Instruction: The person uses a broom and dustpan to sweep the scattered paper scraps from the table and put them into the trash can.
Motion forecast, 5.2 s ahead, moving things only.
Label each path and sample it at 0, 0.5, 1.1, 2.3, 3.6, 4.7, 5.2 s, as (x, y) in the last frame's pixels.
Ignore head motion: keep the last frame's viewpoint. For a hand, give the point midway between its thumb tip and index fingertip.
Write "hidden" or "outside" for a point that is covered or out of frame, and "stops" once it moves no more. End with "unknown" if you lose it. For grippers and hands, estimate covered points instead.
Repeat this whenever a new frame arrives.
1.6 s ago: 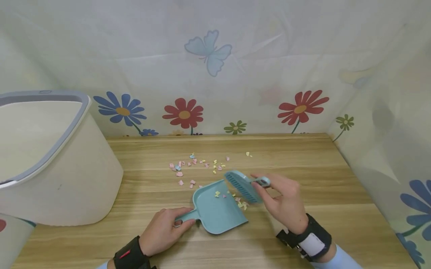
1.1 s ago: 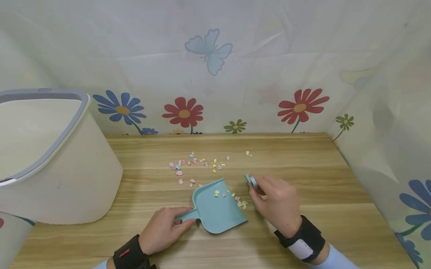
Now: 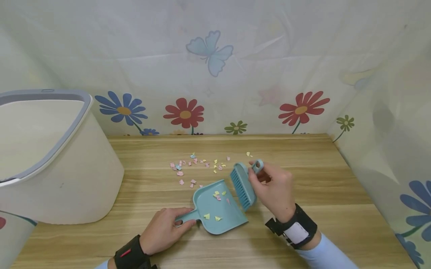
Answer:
light blue dustpan: (216, 208) (216, 209) (216, 208) (165, 163) hidden hidden hidden
small blue hand brush: (244, 184) (239, 183) (244, 187) (294, 199) stops
pastel paper scraps: (199, 165) (199, 165) (218, 200) (167, 157) hidden (199, 167) (199, 167)
left hand: (200, 213) (200, 213) (200, 212) (147, 181) unknown
right hand: (252, 166) (240, 178) (254, 168) (312, 179) stops

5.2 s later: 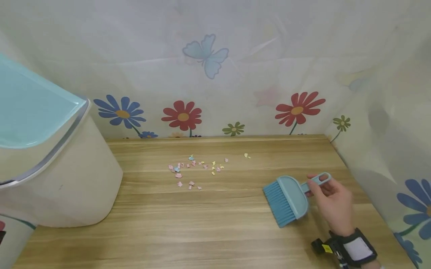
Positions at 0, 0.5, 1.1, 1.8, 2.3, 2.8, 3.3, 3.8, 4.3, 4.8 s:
light blue dustpan: hidden (91, 128) (159, 171) (193, 209) (206, 211) (213, 204) (211, 208) stops
small blue hand brush: (291, 199) (250, 172) (225, 163) (247, 161) (259, 145) (247, 153) (246, 180) (256, 177) (244, 175) (233, 184)
pastel paper scraps: (197, 167) (197, 167) (197, 167) (197, 167) (197, 167) (197, 167) (197, 167) (197, 167) (197, 167) (202, 208)
right hand: (308, 178) (269, 156) (243, 147) (265, 144) (271, 137) (256, 158) (260, 188) (265, 172) (245, 172) (243, 166)

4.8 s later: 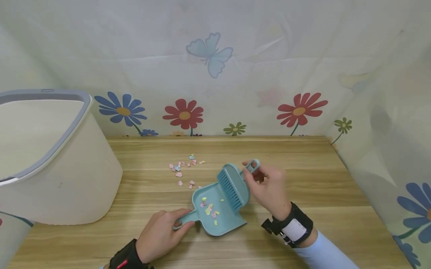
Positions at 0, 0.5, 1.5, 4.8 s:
light blue dustpan: (214, 211) (215, 210) (199, 201) hidden
small blue hand brush: (235, 185) (252, 188) (254, 196) (290, 201)
pastel paper scraps: (209, 209) (209, 211) (194, 204) (185, 165)
left hand: (198, 215) (199, 215) (181, 209) unknown
right hand: (246, 167) (256, 172) (272, 180) (311, 183)

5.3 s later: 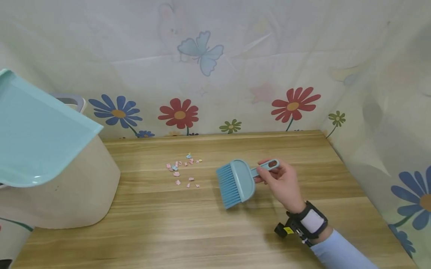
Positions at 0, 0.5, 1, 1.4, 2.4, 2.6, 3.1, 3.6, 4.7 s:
light blue dustpan: hidden (112, 173) (150, 202) (162, 210) (177, 210) (179, 210) (185, 206) (199, 199) (207, 195)
small blue hand brush: (240, 181) (194, 185) (191, 181) (224, 174) (211, 156) (213, 158) (242, 169) (249, 156) (232, 175)
right hand: (261, 166) (215, 169) (211, 166) (244, 161) (224, 159) (227, 163) (261, 172) (255, 156) (242, 155)

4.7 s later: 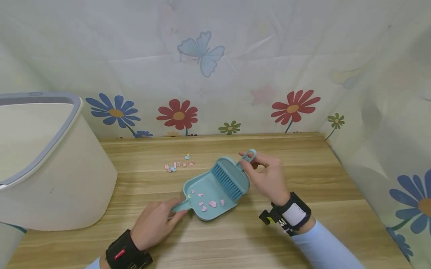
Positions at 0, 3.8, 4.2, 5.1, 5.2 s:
light blue dustpan: (206, 197) hidden (83, 140) (180, 214) (181, 217)
small blue hand brush: (232, 177) (281, 190) (256, 176) (208, 157) (203, 156)
right hand: (243, 157) (300, 171) (278, 161) (231, 145) (226, 145)

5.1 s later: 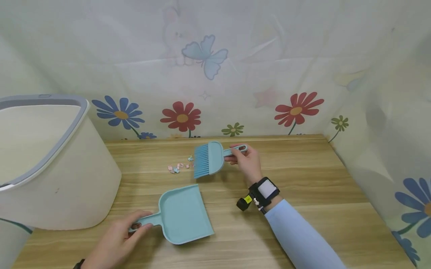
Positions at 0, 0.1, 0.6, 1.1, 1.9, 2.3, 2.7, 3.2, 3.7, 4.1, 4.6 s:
light blue dustpan: (183, 215) (185, 218) (185, 219) (185, 218) (196, 207) (202, 203) (206, 202) (209, 205) (216, 204) stops
small blue hand brush: (211, 158) (206, 158) (202, 160) (236, 165) (254, 148) (245, 154) (244, 173) (248, 188) (262, 164) (244, 177) (236, 177)
left hand: (160, 218) (162, 220) (164, 220) (164, 220) (177, 214) (184, 211) (188, 213) (190, 215) (198, 214) (201, 212) (201, 211)
right hand: (234, 147) (229, 146) (222, 147) (258, 155) (273, 141) (253, 157) (252, 186) (259, 192) (264, 163) (244, 172) (238, 175)

